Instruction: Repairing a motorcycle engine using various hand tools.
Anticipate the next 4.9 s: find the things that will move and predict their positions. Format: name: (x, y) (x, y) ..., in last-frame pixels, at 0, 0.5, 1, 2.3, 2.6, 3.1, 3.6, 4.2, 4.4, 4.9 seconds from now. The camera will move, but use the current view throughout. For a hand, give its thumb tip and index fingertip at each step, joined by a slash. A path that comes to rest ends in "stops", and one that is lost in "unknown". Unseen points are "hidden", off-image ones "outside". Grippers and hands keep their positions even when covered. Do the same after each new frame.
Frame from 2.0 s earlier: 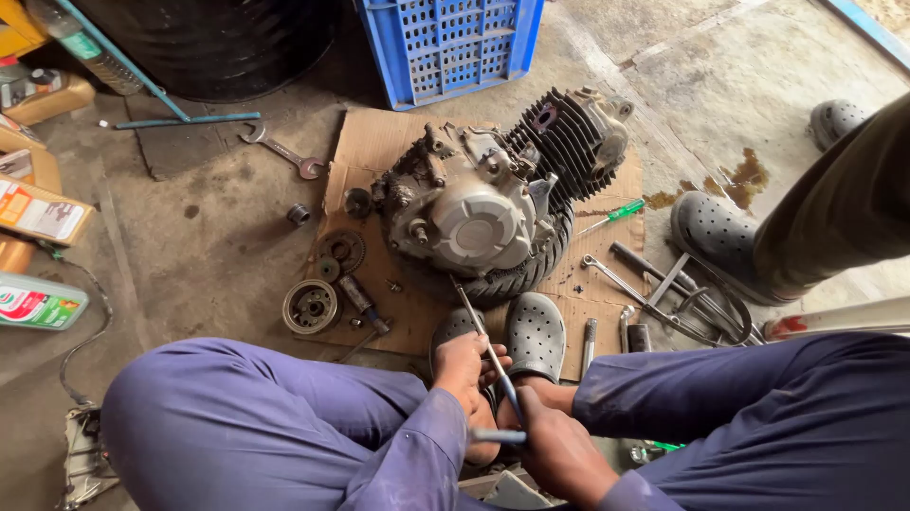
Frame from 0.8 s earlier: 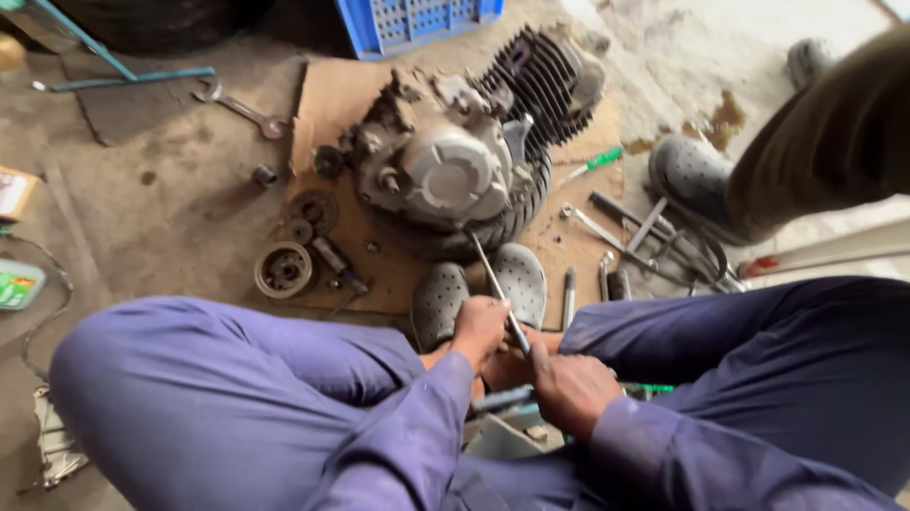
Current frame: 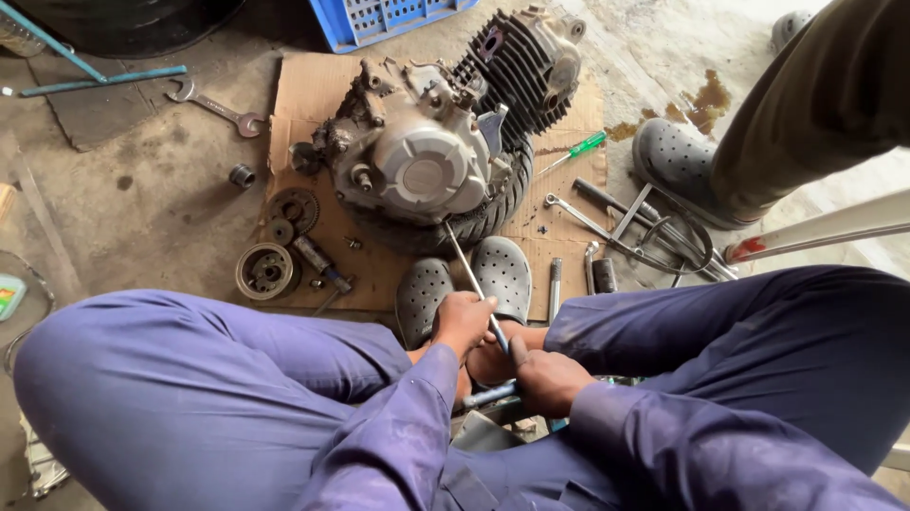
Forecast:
T-handle socket wrench with blue handle: (489, 315) (490, 307) (491, 314) (538, 286) (551, 280) (554, 276) (544, 282) (548, 294) (552, 289) (550, 274)
left hand: (495, 298)/(495, 314) (530, 318)/(506, 332) (549, 337)/(515, 357) (541, 277)/(546, 285) (553, 270)/(556, 281) (651, 313)/(605, 331) (597, 302)/(574, 332) (585, 315)/(564, 335) (595, 324)/(576, 336) (599, 307)/(587, 319)
right hand: (528, 391)/(525, 357) (515, 381)/(493, 358) (518, 407)/(522, 397) (572, 361)/(563, 326) (561, 348)/(558, 323) (594, 358)/(589, 343) (565, 366)/(576, 359) (593, 374)/(598, 361) (595, 376)/(609, 363) (591, 355)/(615, 344)

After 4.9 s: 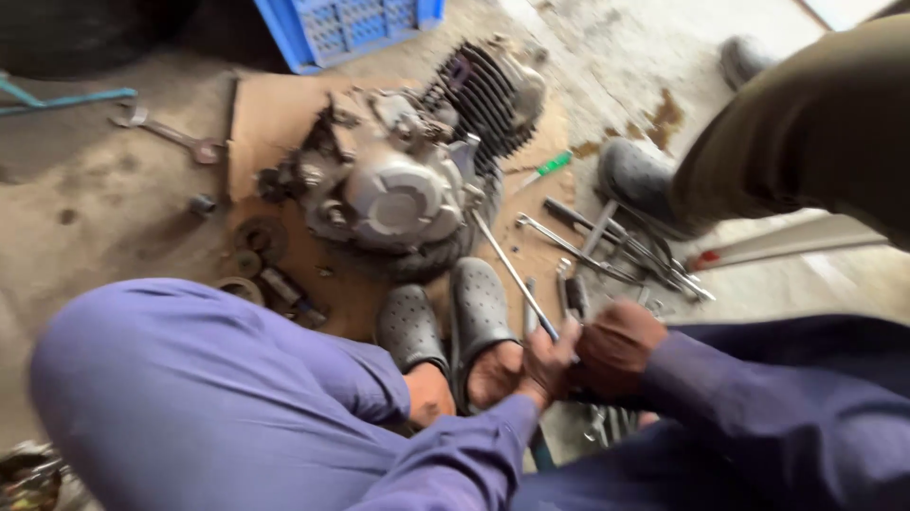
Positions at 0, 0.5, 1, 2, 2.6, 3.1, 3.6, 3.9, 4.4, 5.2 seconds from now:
T-handle socket wrench with blue handle: (529, 298) (539, 278) (542, 277) (536, 287) (537, 257) (554, 273) (554, 272) (550, 274) (550, 281) (549, 284)
left hand: (578, 330)/(567, 341) (568, 280)/(575, 303) (529, 253)/(547, 277) (668, 313)/(640, 323) (602, 290)/(596, 292) (565, 271)/(575, 296) (561, 257)/(573, 285) (560, 257)/(569, 289) (561, 265)/(563, 289) (549, 261)/(558, 285)
right hand: (572, 381)/(595, 370) (554, 340)/(568, 304) (572, 322)/(570, 307) (544, 354)/(543, 319) (573, 335)/(579, 328) (617, 341)/(671, 286) (549, 493)/(545, 493) (584, 419)/(567, 433) (673, 346)/(642, 332) (616, 357)/(560, 417)

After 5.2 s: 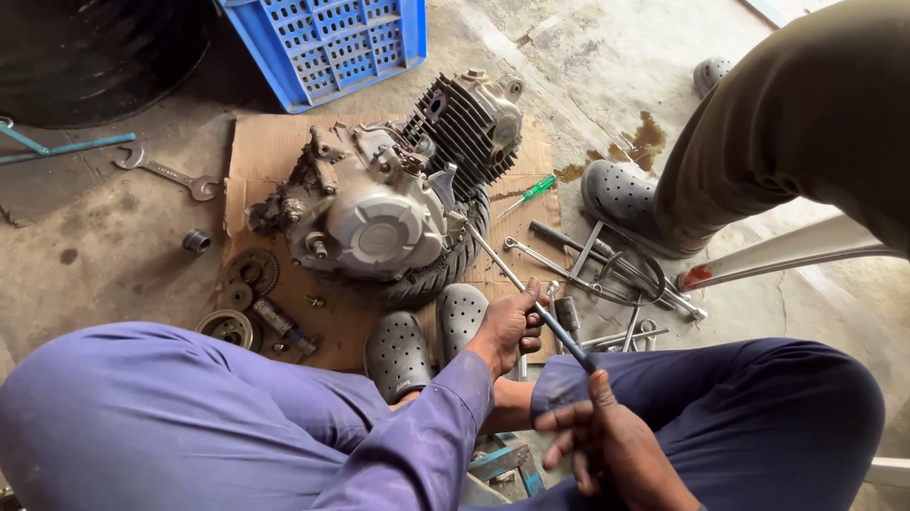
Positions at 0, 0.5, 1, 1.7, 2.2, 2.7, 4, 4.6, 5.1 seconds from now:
left hand: (533, 280)/(544, 303) (536, 286)/(542, 307) (533, 278)/(550, 305) (542, 290)/(552, 316) (517, 277)/(525, 302) (534, 284)/(534, 319) (592, 306)/(597, 293) (529, 287)/(536, 311) (523, 272)/(538, 308)
right hand: (601, 374)/(550, 438) (670, 374)/(603, 384) (626, 388)/(575, 446) (680, 384)/(626, 430) (644, 372)/(599, 383) (575, 369)/(565, 374) (537, 364)/(534, 354) (608, 375)/(595, 354) (535, 463)/(534, 484)

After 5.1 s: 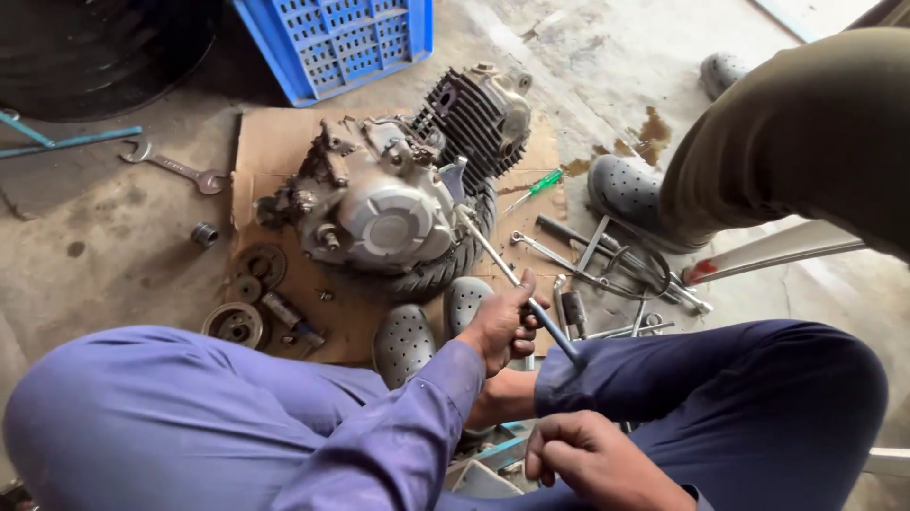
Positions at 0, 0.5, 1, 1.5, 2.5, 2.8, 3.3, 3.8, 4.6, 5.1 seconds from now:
T-handle socket wrench with blue handle: (528, 298) (532, 307) (528, 304) (528, 307) (510, 271) (519, 281) (515, 269) (509, 275) (518, 277) (507, 273)
left hand: (529, 269)/(544, 306) (536, 285)/(542, 312) (525, 274)/(540, 306) (533, 286)/(541, 310) (509, 256)/(521, 279) (522, 265)/(539, 299) (514, 262)/(526, 286) (502, 253)/(522, 276) (510, 252)/(522, 279) (496, 248)/(518, 273)
right hand: (542, 461)/(541, 482) (645, 382)/(630, 346) (583, 476)/(592, 494) (628, 474)/(628, 480) (588, 342)/(546, 369) (561, 366)/(567, 322) (575, 402)/(563, 389) (553, 443)/(537, 443) unknown

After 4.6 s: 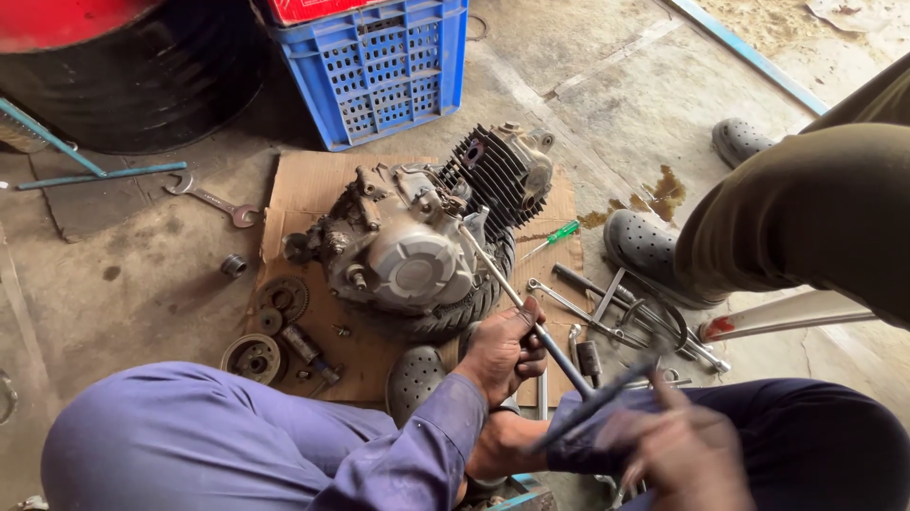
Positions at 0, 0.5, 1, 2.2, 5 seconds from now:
T-handle socket wrench with blue handle: (532, 321) (522, 316) (522, 318) (478, 318) (491, 316)
left hand: (525, 296)/(536, 322) (512, 291)/(532, 317) (517, 294)/(528, 316) (473, 285)/(485, 312) (486, 290)/(516, 332)

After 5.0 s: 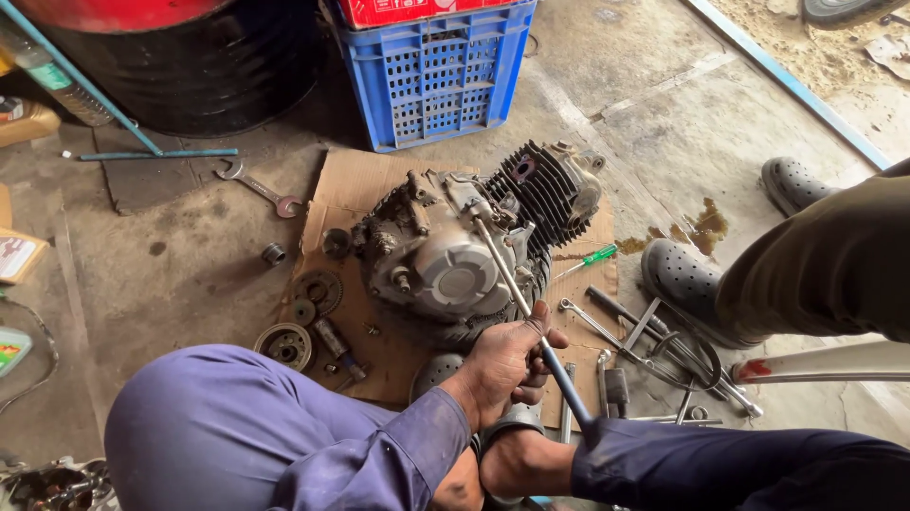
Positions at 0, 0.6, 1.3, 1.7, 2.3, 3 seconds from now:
T-handle socket wrench with blue handle: (536, 329) (480, 353) (486, 346) (469, 341) (477, 331) (466, 338)
left hand: (535, 303)/(558, 348) (489, 331)/(493, 364) (490, 321)/(500, 357) (474, 306)/(486, 352) (470, 296)/(485, 340) (473, 304)/(479, 357)

